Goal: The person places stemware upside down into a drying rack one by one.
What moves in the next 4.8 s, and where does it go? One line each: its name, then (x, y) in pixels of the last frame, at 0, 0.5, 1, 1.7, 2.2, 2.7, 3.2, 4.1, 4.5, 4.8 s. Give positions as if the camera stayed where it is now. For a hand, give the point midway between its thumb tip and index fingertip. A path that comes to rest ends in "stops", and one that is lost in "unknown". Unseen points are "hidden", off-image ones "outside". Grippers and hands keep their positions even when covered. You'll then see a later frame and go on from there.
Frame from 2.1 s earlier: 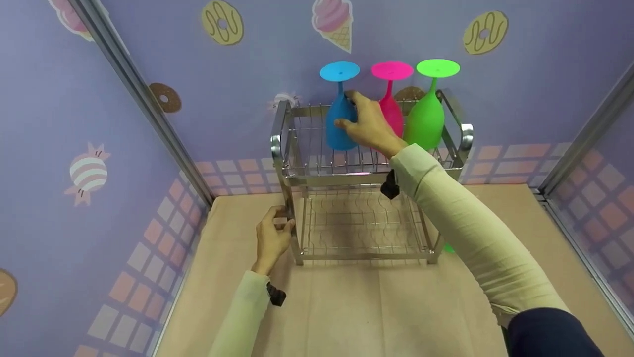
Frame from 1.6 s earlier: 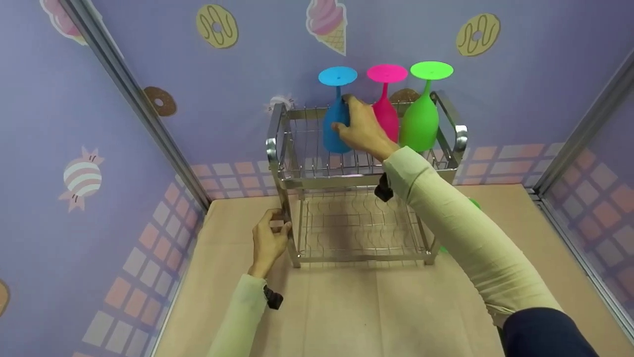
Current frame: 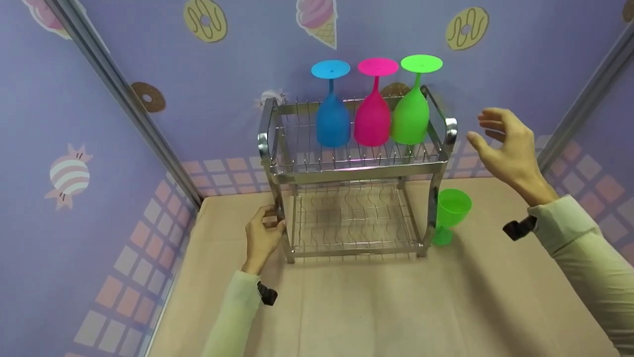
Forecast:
green plastic wine glass: (451, 212) (451, 212) (451, 212) (450, 211) (452, 209) (468, 203) (480, 199) (443, 207) (422, 213) (408, 218)
left hand: (279, 211) (279, 212) (279, 214) (279, 214) (280, 213) (280, 214) (276, 213) (310, 211) (329, 215) (339, 217)
right hand: (469, 121) (477, 168) (466, 200) (443, 212) (447, 210) (461, 204) (472, 200) (443, 209) (424, 212) (411, 216)

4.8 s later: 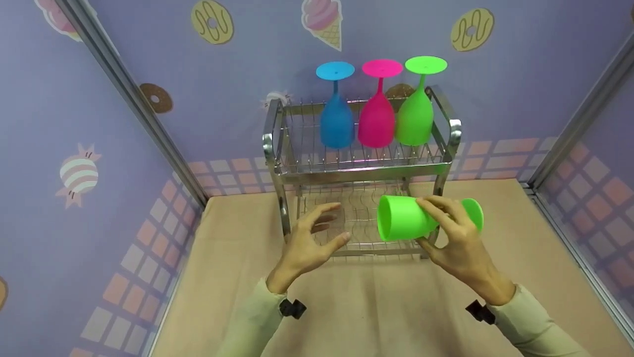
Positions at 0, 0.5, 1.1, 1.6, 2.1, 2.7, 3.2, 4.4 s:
green plastic wine glass: (411, 218) (394, 225) (391, 228) (387, 229) (390, 229) (386, 220) (377, 202) (300, 117)
left hand: (342, 217) (358, 221) (362, 225) (355, 225) (357, 222) (355, 227) (340, 219) (279, 212)
right hand: (415, 217) (396, 224) (392, 227) (394, 230) (392, 254) (393, 213) (381, 187) (292, 102)

